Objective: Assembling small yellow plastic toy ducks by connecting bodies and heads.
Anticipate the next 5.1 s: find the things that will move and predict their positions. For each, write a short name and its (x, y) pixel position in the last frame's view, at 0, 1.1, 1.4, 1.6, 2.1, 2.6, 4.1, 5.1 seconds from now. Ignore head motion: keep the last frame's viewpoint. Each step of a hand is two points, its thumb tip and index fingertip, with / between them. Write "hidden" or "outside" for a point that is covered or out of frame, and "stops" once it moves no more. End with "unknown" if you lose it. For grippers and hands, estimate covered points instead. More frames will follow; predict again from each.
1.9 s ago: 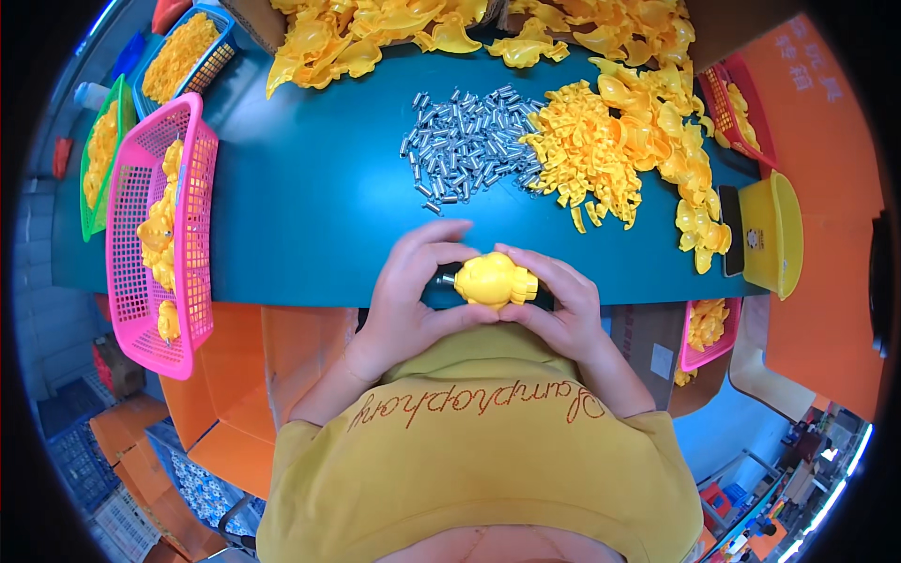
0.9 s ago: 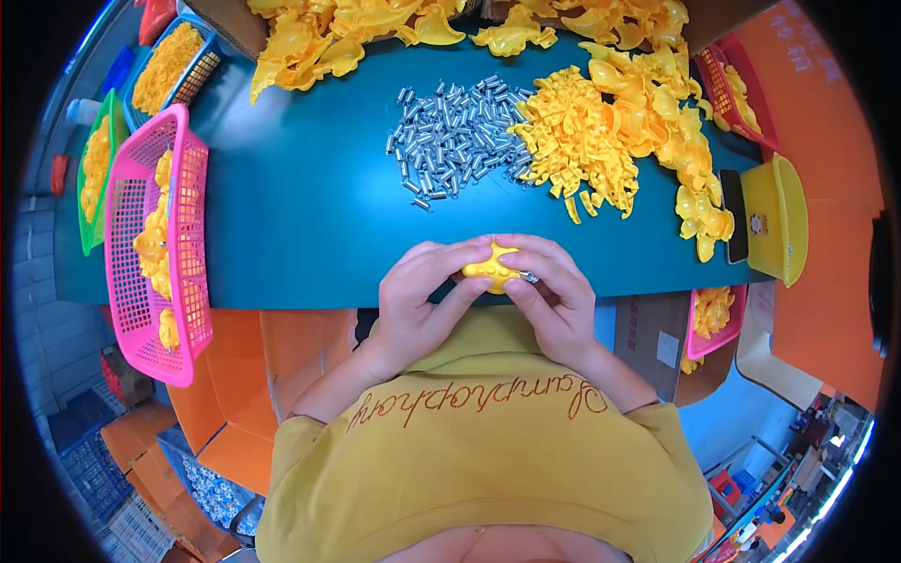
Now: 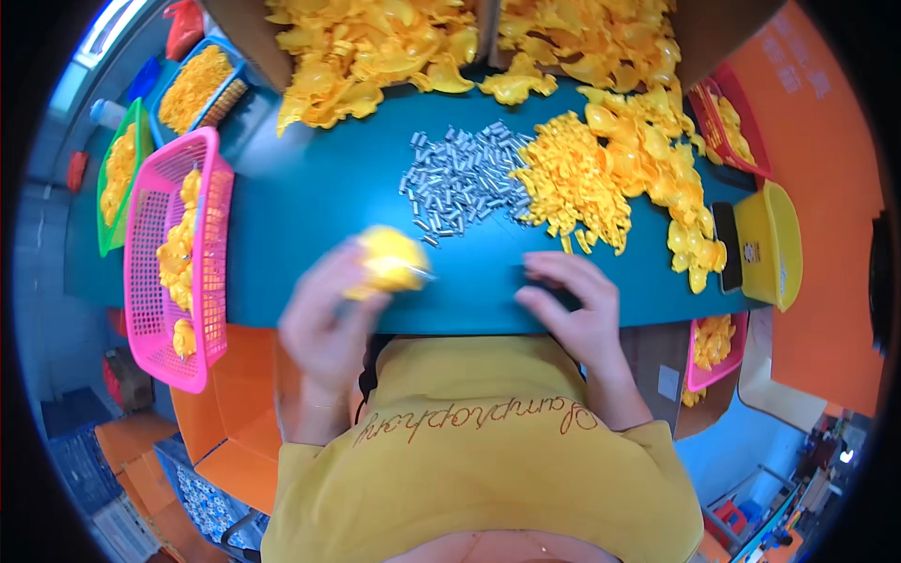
yellow plastic toy duck: (390, 262) (181, 305) stops
yellow duck shell half: hidden (372, 200) (482, 288) (483, 285) (490, 297) stops
small yellow plastic clip: hidden (544, 275) (498, 285) (505, 272) (503, 275) hidden hidden hidden
left hand: (378, 290)/(361, 267) (377, 216)/(361, 214) (495, 310)/(474, 288) (472, 333)/(473, 283) (478, 330)/(484, 312) (490, 344)/(487, 268) (490, 346)/(481, 257) (490, 346)/(483, 254)
right hand: (522, 293)/(528, 268) (548, 283)/(549, 273) (500, 299)/(502, 288) (511, 282)/(515, 271) (510, 284)/(513, 276) (531, 306)/(513, 285) (517, 283)/(505, 273) (515, 280)/(497, 271)

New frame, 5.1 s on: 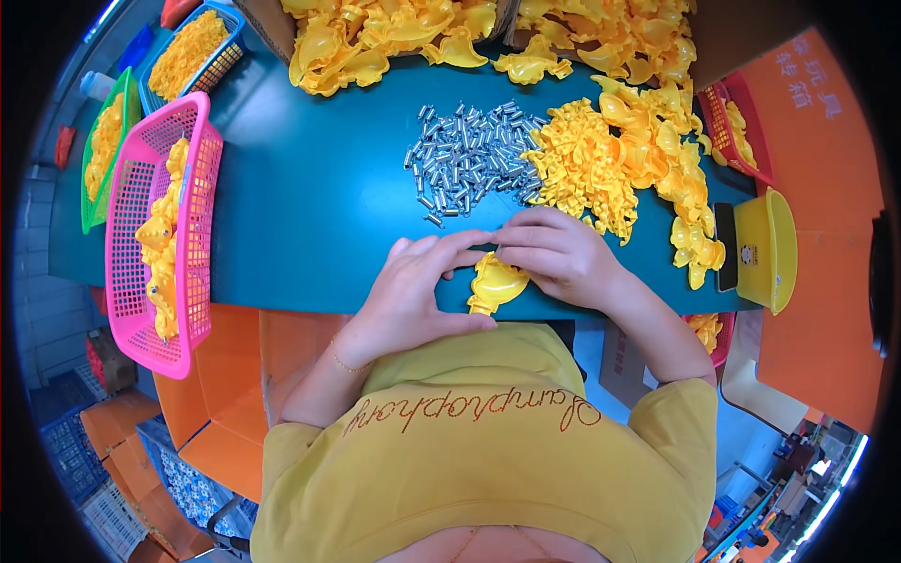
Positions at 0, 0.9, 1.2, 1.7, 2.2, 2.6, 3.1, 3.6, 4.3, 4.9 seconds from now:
yellow domed plastic insert: hidden hidden hidden hidden (633, 156) (639, 162) (640, 175) (636, 169) (649, 175) (494, 272)
right hand: (517, 264)/(500, 254) (644, 164)/(657, 149) (641, 169)/(652, 160) (651, 174)/(661, 170) (636, 171)/(648, 154) (634, 174)/(648, 153) (632, 199)/(643, 163) (633, 184)/(646, 161) (636, 191)/(651, 167) (501, 292)/(503, 258)

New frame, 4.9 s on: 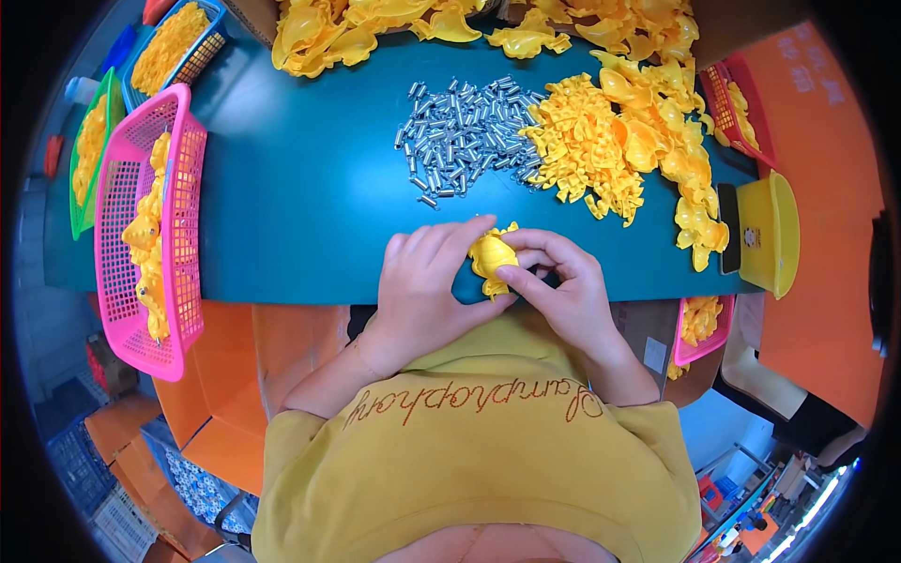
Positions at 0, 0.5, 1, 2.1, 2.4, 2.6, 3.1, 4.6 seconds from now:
yellow duck shell half: (491, 273) (493, 270) (488, 274) (495, 259) (491, 262) stops
yellow duck shell half: (528, 39) (528, 39) (528, 39) (521, 42) (558, 95) (559, 246) (552, 260) (492, 257)
yellow domed plastic insert: (493, 255) (499, 250) (485, 254) (484, 254) (478, 258) (467, 250) (472, 253) hidden
left hand: (502, 290)/(492, 221) (502, 287)/(492, 220) (500, 289)/(491, 220) (494, 303)/(492, 220) (489, 307)/(487, 226) (482, 303)/(477, 219) (483, 302)/(479, 222) (482, 290)/(477, 220)
right hand: (501, 276)/(502, 240) (501, 270)/(507, 234) (481, 280)/(489, 243) (535, 50)/(529, 30) (573, 80)/(551, 70) (559, 232)/(529, 212) (545, 310)/(549, 238) (509, 301)/(505, 231)

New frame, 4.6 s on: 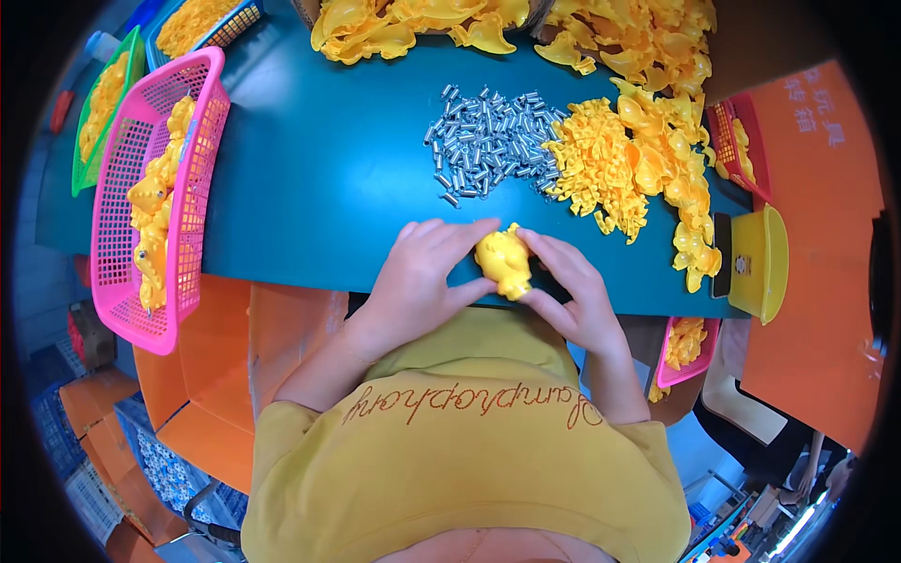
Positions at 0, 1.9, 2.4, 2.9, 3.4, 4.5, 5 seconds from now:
yellow duck shell half: (497, 265) (389, 222) hidden hidden hidden hidden hidden
yellow duck shell half: (504, 260) (394, 211) hidden hidden hidden hidden hidden
yellow duck shell half: hidden hidden hidden (395, 46) (493, 260) (498, 275) (501, 273)
small yellow plastic clip: hidden hidden hidden (549, 244) (514, 249) hidden hidden
left hand: (489, 293)/(493, 224) (356, 237)/(340, 204) (191, 168)/(165, 145) (403, 28)/(400, 14) (489, 296)/(491, 286) (493, 320)/(494, 242) (496, 320)/(497, 228)
right hand: (514, 305)/(518, 237) (538, 260)/(541, 239) (615, 214)/(617, 205) (546, 250)/(555, 233) (517, 259)/(522, 249) (506, 202)/(492, 185) (496, 194)/(494, 184)

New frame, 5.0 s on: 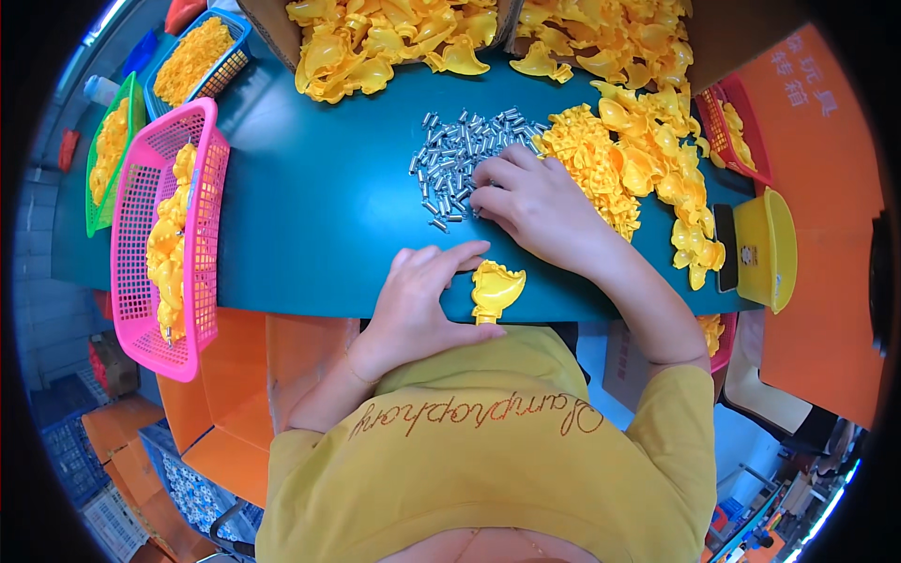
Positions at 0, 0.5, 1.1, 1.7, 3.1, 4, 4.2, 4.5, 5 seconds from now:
small metal pin: (476, 213) (499, 264) (492, 258) (490, 258) hidden hidden hidden (489, 259) (487, 260)
yellow domed plastic insert: hidden hidden hidden hidden hidden (583, 238) (569, 271) (517, 236) (501, 233)
right hand: (486, 213)/(482, 204) (510, 268)/(505, 258) (519, 268)/(500, 261) (514, 273)/(496, 259) (644, 203)/(651, 193) (575, 249)/(587, 247) (564, 281)/(570, 273) (522, 266)/(510, 248) (483, 280)/(489, 243)

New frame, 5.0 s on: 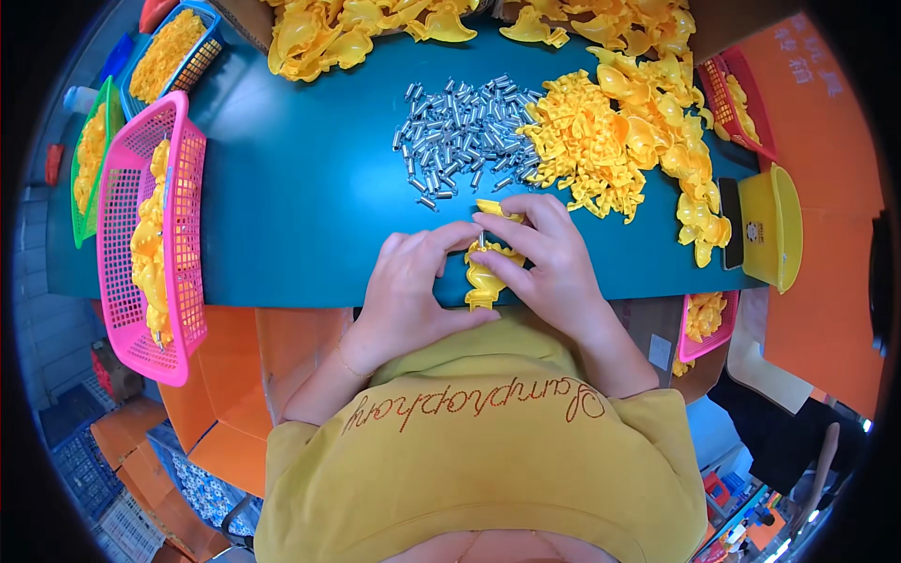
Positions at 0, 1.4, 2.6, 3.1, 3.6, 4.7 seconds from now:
yellow domed plastic insert: (496, 210) (489, 263) (467, 259) (473, 256) (473, 258) hidden
yellow duck shell half: (534, 28) (534, 28) (534, 28) (533, 14) (538, 266) (487, 263)
left hand: (487, 319)/(477, 232) (504, 296)/(489, 234) (488, 309)/(475, 228) (493, 308)/(481, 226) (491, 308)/(485, 227) (494, 301)/(483, 224)
right hand: (477, 260)/(483, 221) (491, 290)/(491, 253) (665, 130)/(668, 122) (543, 36)/(543, 28) (545, 294)/(563, 230) (498, 309)/(488, 234)

